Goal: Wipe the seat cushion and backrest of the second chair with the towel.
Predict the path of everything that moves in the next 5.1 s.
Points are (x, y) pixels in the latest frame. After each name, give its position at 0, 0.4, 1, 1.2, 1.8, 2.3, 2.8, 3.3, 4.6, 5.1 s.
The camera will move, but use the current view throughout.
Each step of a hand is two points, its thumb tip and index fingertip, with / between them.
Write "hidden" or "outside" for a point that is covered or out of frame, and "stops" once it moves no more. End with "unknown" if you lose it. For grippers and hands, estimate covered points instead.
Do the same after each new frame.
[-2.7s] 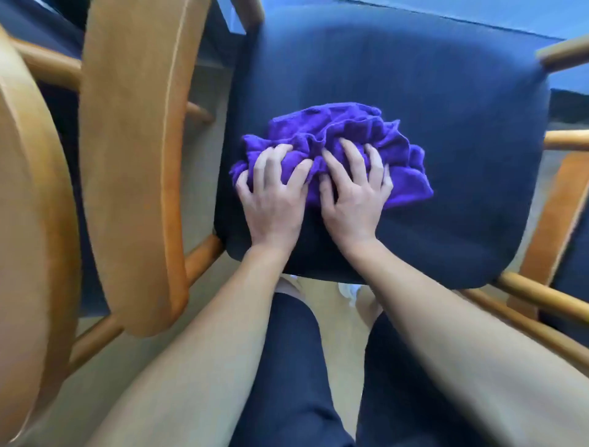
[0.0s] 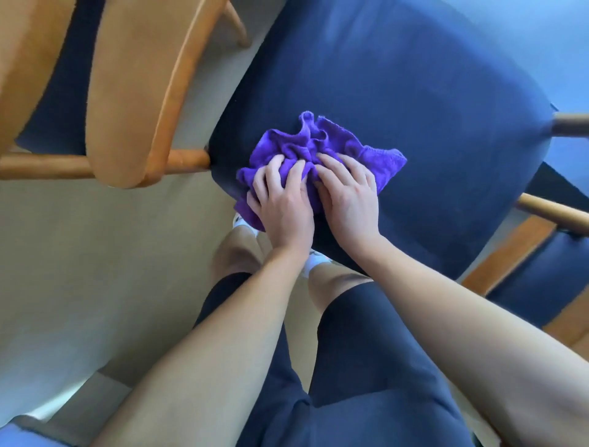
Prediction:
purple towel: (313, 155) (378, 80) (364, 124) (352, 145) (363, 208) (409, 224) (430, 255) (417, 240) (383, 264) (376, 262)
left hand: (293, 183)/(293, 161) (376, 92)/(372, 74) (345, 148)/(346, 131) (336, 165)/(332, 154) (357, 223)/(354, 216) (399, 245)/(410, 231) (436, 240)/(455, 235) (438, 219)/(453, 210) (376, 231)/(409, 241) (377, 240)/(408, 241)
right hand: (324, 177)/(321, 168) (392, 103)/(399, 86) (371, 151)/(372, 142) (359, 171)/(357, 163) (373, 237)/(374, 225) (411, 264)/(420, 259) (421, 284)/(443, 283) (423, 250)/(434, 255) (389, 279)/(390, 288) (380, 277)/(378, 285)

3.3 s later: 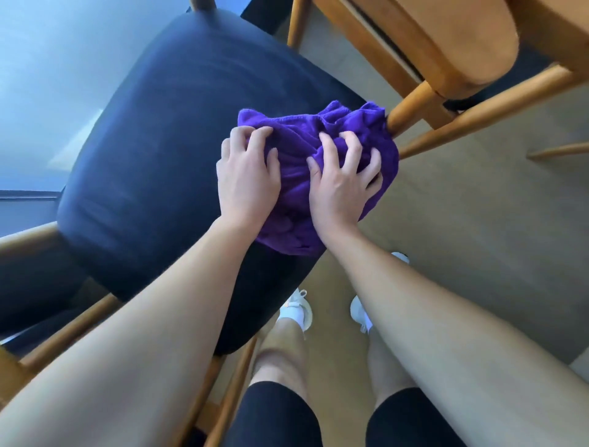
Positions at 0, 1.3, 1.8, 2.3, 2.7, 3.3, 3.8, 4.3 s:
purple towel: (302, 166) (331, 200) (331, 204) (311, 227) (320, 217) (270, 285) (234, 328) (256, 267)
left hand: (272, 150)/(268, 129) (290, 207)/(305, 172) (302, 206)/(306, 171) (270, 221)/(286, 189) (260, 255)/(264, 225) (208, 286)/(231, 258) (214, 281)/(230, 260) (244, 261)/(246, 259)
right hand: (314, 159)/(327, 140) (348, 196)/(364, 190) (347, 204)/(361, 201) (329, 229)/(344, 223) (350, 202)/(367, 195) (296, 275)/(315, 265) (251, 322)/(270, 305) (260, 262)/(276, 223)

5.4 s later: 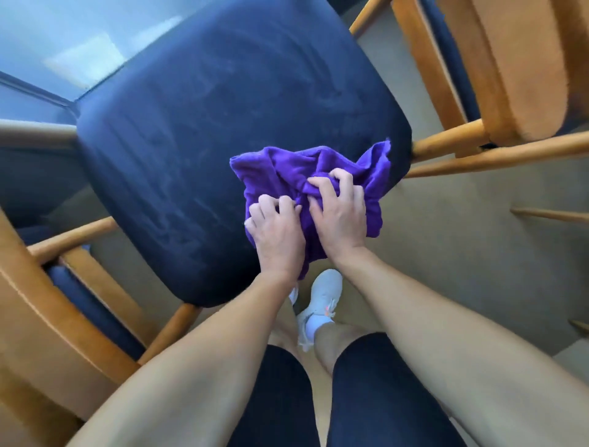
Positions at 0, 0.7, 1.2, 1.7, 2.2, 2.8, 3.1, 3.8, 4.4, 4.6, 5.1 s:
purple towel: (308, 189) outside (551, 9) (502, 12) (489, 19) outside outside outside outside outside outside
left hand: (293, 209)/(285, 215) outside/(488, 28) (500, 58)/(502, 46) outside outside outside outside outside outside outside outside
right hand: (314, 195)/(315, 182) outside (518, 85)/outside (485, 58)/(564, 0) (474, 70)/(562, 1) outside outside (427, 3)/outside outside outside outside

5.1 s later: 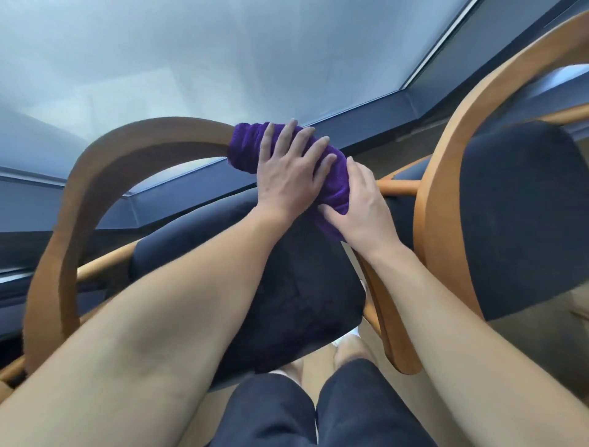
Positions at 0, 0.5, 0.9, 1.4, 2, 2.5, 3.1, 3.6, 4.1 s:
purple towel: (296, 166) (239, 149) (159, 153) (138, 160) (160, 150) (130, 165) (163, 148) (161, 153) (138, 160)
left hand: (325, 154)/(319, 142) (249, 128)/(237, 123) (147, 117)/(136, 104) (145, 110)/(141, 124) (193, 108)/(183, 119) (110, 120)/(110, 126) (207, 108)/(203, 126) (183, 110)/(173, 113) (144, 109)/(139, 120)
right hand: (320, 204)/(348, 155) (282, 185)/(312, 144) (206, 174)/(213, 108) (204, 159)/(223, 126) (222, 157)/(245, 131) (219, 160)/(245, 135) (235, 146)/(243, 125) (237, 149)/(248, 134) (220, 153)/(247, 133)

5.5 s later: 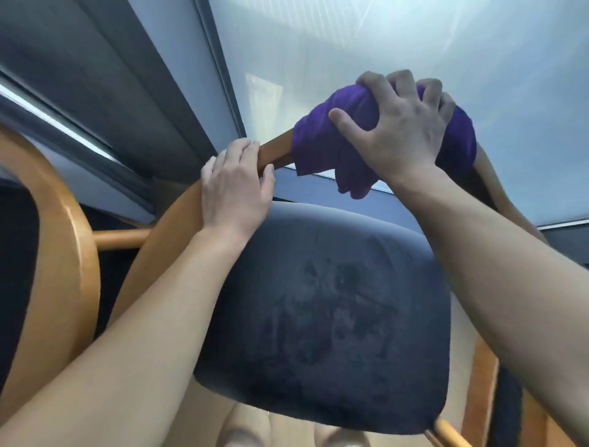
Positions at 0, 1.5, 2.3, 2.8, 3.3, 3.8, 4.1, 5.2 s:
purple towel: (379, 136) (308, 150) (267, 170) (220, 210) (162, 258) (155, 298) (127, 378) (153, 290)
left hand: (265, 165)/(254, 140) (248, 189)/(224, 162) (219, 206)/(187, 172) (187, 262)/(140, 234) (137, 292)/(109, 250) (118, 317)/(104, 299) (95, 418)/(81, 395) (129, 269)/(122, 259)
right hand: (337, 107)/(362, 84) (265, 134)/(285, 121) (210, 162)/(228, 149) (165, 215)/(174, 191) (187, 245)/(150, 217) (131, 304)/(121, 283) (105, 401)/(94, 378) (149, 255)/(139, 239)

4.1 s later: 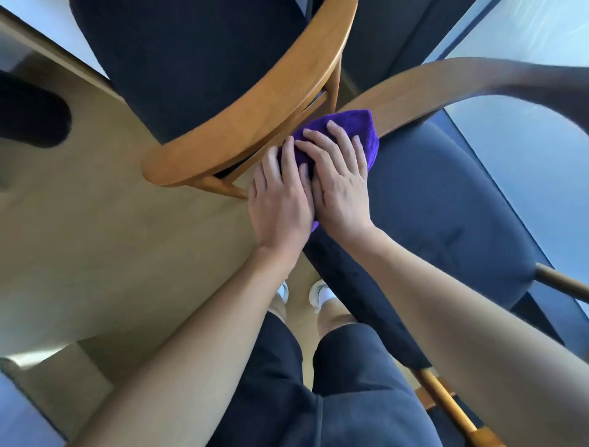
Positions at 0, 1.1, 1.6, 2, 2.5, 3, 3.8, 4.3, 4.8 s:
purple towel: (327, 157) (375, 112) (414, 112) (419, 92) (363, 125) (313, 168) (305, 177) (409, 244) (399, 234)
left hand: (297, 164)/(283, 145) (386, 79)/(368, 70) (412, 24)/(393, 56) (429, 34)/(410, 50) (368, 106)/(357, 78) (303, 157)/(292, 135) (294, 193)/(280, 173) (400, 243)/(395, 224) (394, 239)/(405, 223)
right hand: (310, 158)/(305, 139) (399, 81)/(396, 63) (436, 24)/(432, 56) (455, 40)/(436, 39) (387, 109)/(384, 83) (324, 155)/(322, 132) (313, 194)/(343, 172) (417, 256)/(442, 245) (409, 248)/(419, 238)

